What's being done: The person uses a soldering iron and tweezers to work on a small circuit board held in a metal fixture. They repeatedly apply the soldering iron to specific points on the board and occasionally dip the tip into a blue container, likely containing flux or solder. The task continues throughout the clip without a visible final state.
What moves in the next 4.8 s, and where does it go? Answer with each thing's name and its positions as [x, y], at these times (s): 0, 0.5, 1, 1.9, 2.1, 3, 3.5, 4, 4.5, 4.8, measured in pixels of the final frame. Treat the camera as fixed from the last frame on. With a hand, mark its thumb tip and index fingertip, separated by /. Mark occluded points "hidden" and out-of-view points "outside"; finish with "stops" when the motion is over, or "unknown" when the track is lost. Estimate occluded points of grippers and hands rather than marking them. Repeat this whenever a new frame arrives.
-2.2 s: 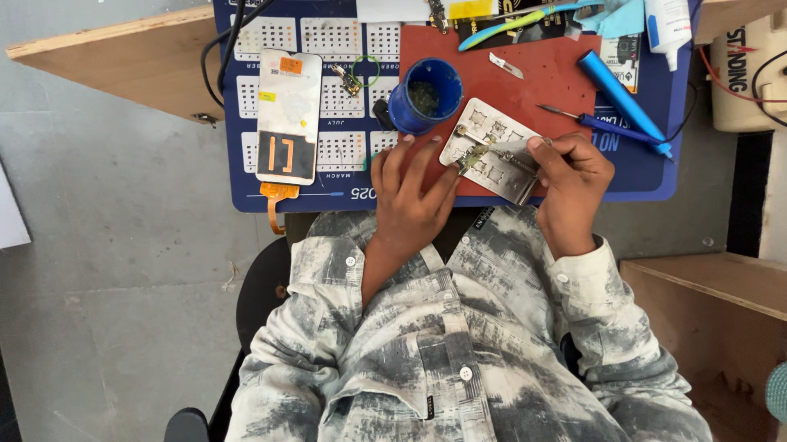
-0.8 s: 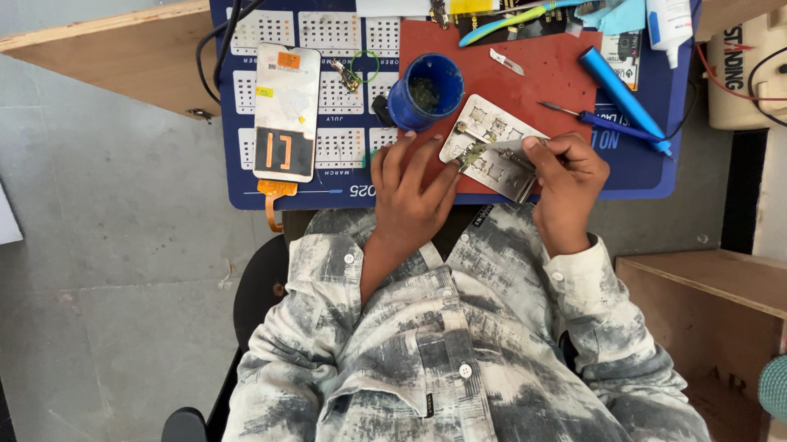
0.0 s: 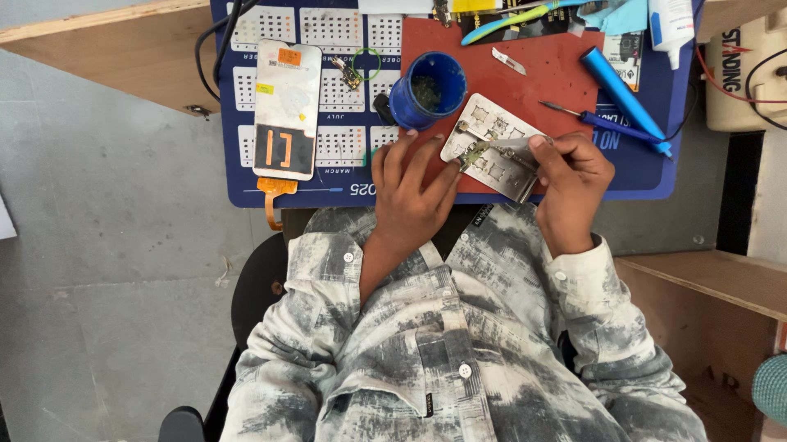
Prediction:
metal tweezers: [518, 142] [517, 142] [469, 72] [513, 26] [526, 18] stops
blue plastic cup: [429, 90] [429, 90] [429, 90] [420, 63] [375, 29] [361, 39] stops
blue corded soldering iron: [600, 120] [600, 120] [600, 120] [600, 120] [600, 120] [685, 136] [766, 195] [569, 204] [602, 188] [597, 188]
left hand: [455, 174]/[455, 164] [454, 175]/[454, 163] [454, 176]/[452, 162] [443, 87]/[381, 9] [410, 51]/outside [452, 181]/[452, 168] [451, 186]/[456, 172] [459, 194]/[459, 180] stops
right hand: [536, 143]/[546, 155] [535, 141]/[546, 154] [484, 70]/[501, 77] [497, 88]/[530, 16] [588, 96]/[607, 87] [648, 149]/[668, 129] [743, 174]/[754, 148] [557, 210]/[547, 179] [591, 172]/[602, 170] unknown

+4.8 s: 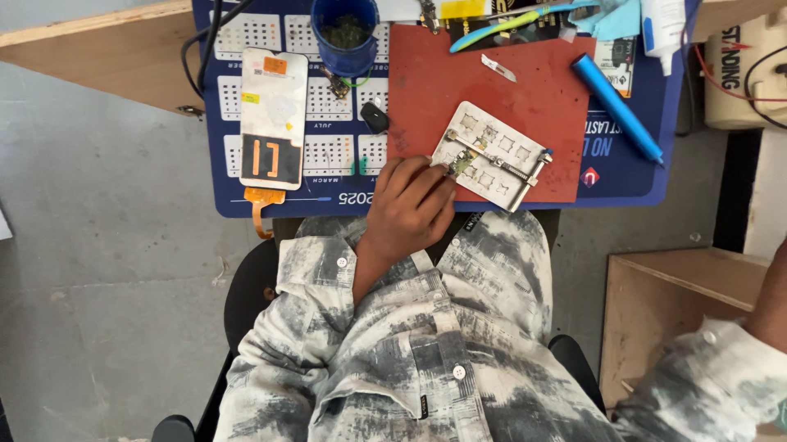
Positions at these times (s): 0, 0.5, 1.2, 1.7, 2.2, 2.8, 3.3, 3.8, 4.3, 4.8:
blue corded soldering iron: [588, 186] [582, 186] [538, 194] stops

